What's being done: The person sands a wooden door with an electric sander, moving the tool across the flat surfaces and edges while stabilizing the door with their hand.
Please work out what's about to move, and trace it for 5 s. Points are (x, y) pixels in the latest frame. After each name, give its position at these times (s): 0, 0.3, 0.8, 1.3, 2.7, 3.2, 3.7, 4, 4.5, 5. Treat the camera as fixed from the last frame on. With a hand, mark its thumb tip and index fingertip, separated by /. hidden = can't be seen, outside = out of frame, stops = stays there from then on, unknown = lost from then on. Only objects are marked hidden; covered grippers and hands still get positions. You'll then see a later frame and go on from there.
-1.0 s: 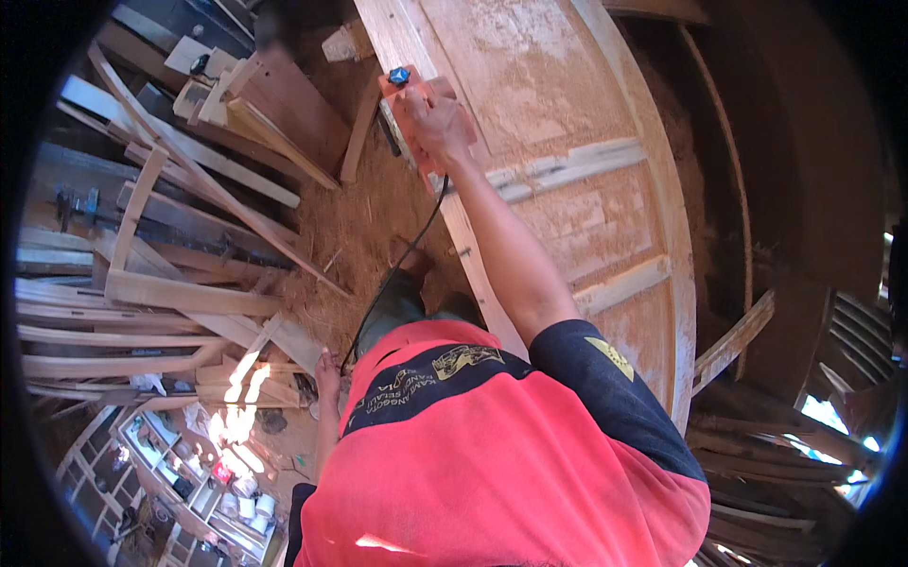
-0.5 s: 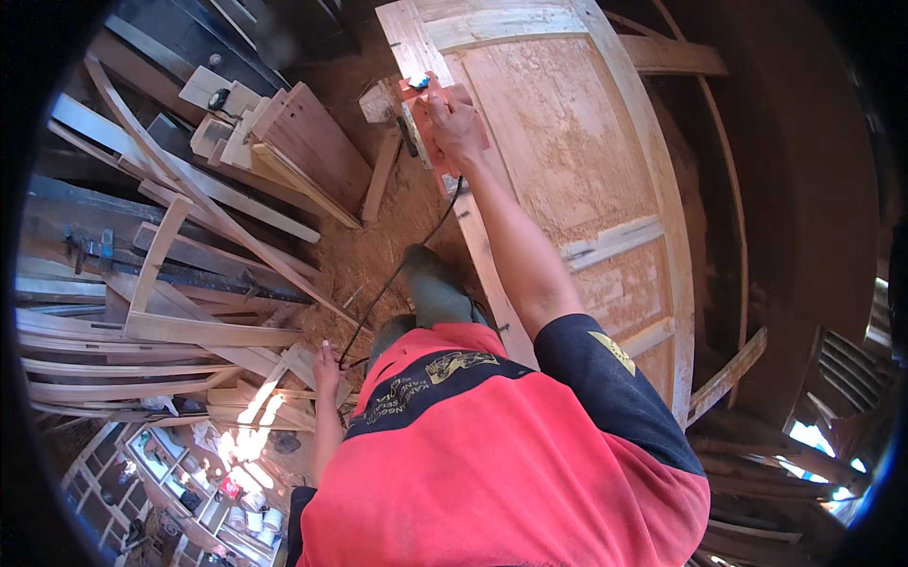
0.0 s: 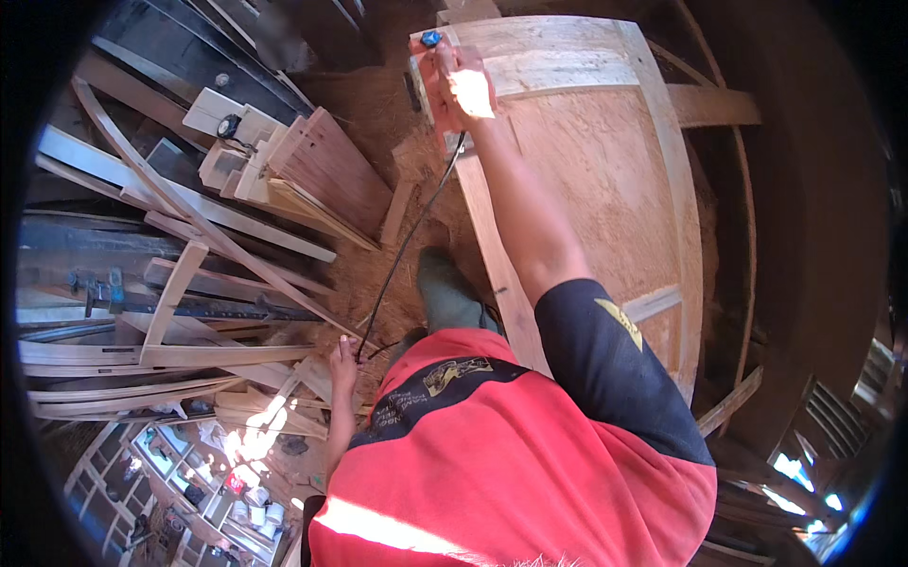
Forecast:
orange electric planer: (445, 85) (451, 47) (538, 358) (526, 314) (520, 205) (502, 521) (418, 553) (427, 563) outside outside
black power cord: (403, 249) (398, 205) (505, 389) (496, 361) hidden (449, 482) (438, 511) (433, 523) (485, 554) outside
left hand: (345, 333)/(358, 336) (332, 319)/(351, 318) (343, 357)/(351, 365) (331, 356)/(338, 364) (332, 324)/(337, 332) (441, 284)/(441, 266) (540, 351)/(553, 315) (540, 371)/(559, 347) (549, 432)/(565, 411) (543, 550)/(541, 542)
right hand: (451, 47)/(457, 61) (449, 8)/(446, 22) (557, 374)/(547, 373) (540, 324)/(534, 332) (532, 197)/(538, 189) (512, 537)/(503, 532) (425, 566)/(420, 560) outside outside outside

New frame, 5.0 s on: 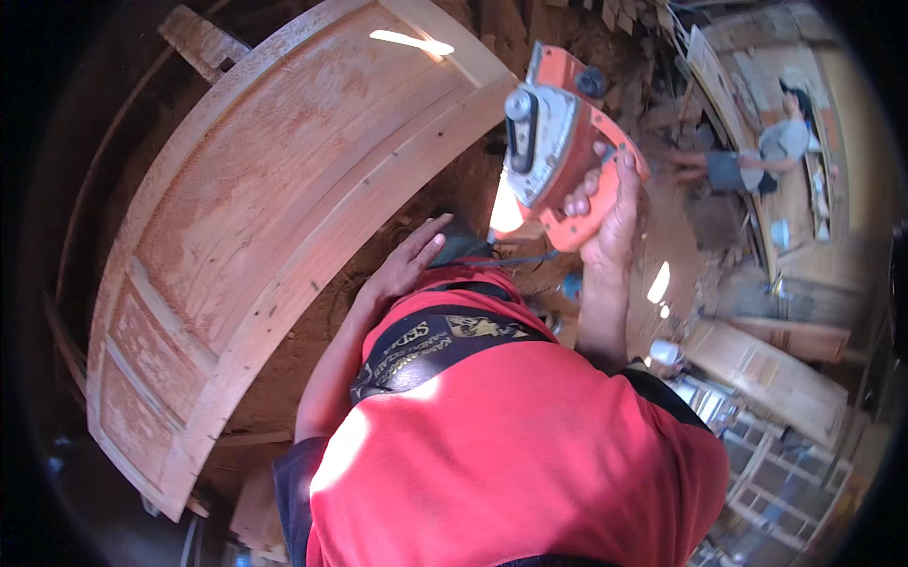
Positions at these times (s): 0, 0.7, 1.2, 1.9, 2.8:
orange electric planer: (565, 149) (516, 62) (527, 85) (450, 122) (265, 309)
black power cord: (508, 261) (538, 173) (546, 149) (489, 213) (389, 318)
left hand: (438, 237)/(445, 223) (473, 293)/(488, 309) (485, 248)/(493, 268) (468, 333)/(484, 337) (402, 449)/(420, 433)
right hand: (631, 156)/(598, 149) (528, 55)/(536, 72) (553, 78)/(548, 82) (466, 116)/(468, 118) (263, 307)/(278, 293)

